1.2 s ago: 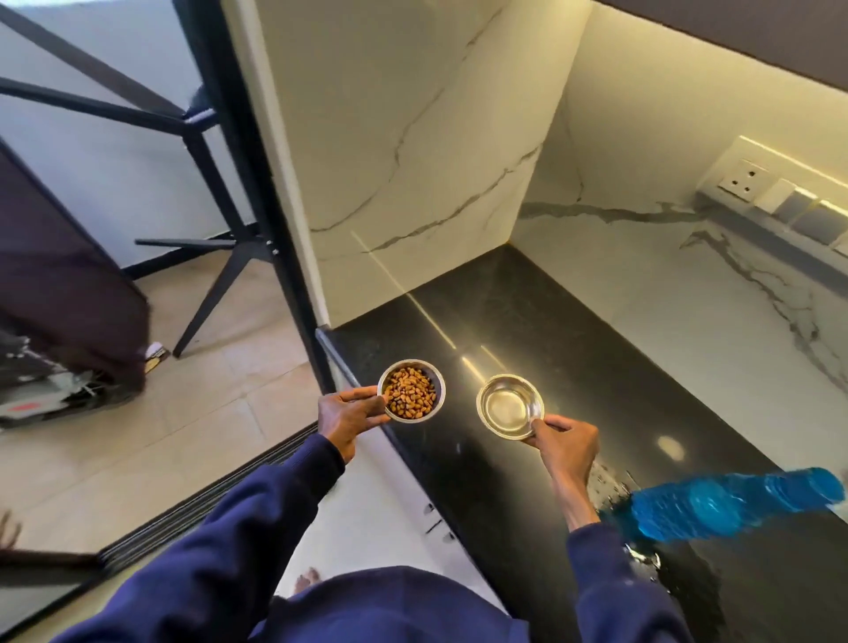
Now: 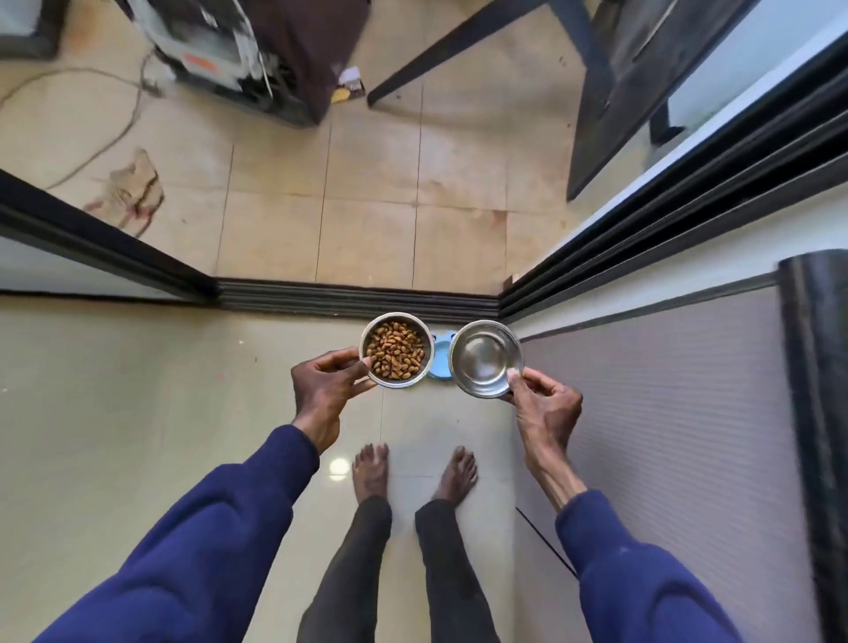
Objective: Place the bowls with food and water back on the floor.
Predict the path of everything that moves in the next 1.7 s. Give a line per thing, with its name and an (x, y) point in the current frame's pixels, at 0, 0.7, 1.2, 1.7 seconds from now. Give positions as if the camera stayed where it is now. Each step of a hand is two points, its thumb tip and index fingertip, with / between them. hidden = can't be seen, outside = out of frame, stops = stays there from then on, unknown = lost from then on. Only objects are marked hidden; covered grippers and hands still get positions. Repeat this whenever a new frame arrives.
steel bowl of water: (485, 358) (454, 362) (446, 360) (444, 358)
left hand: (370, 363)/(363, 357) (390, 372)/(385, 369) stops
right hand: (508, 371)/(517, 371) (466, 369)/(471, 369) (457, 367)/(464, 369) (454, 366)/(462, 368)

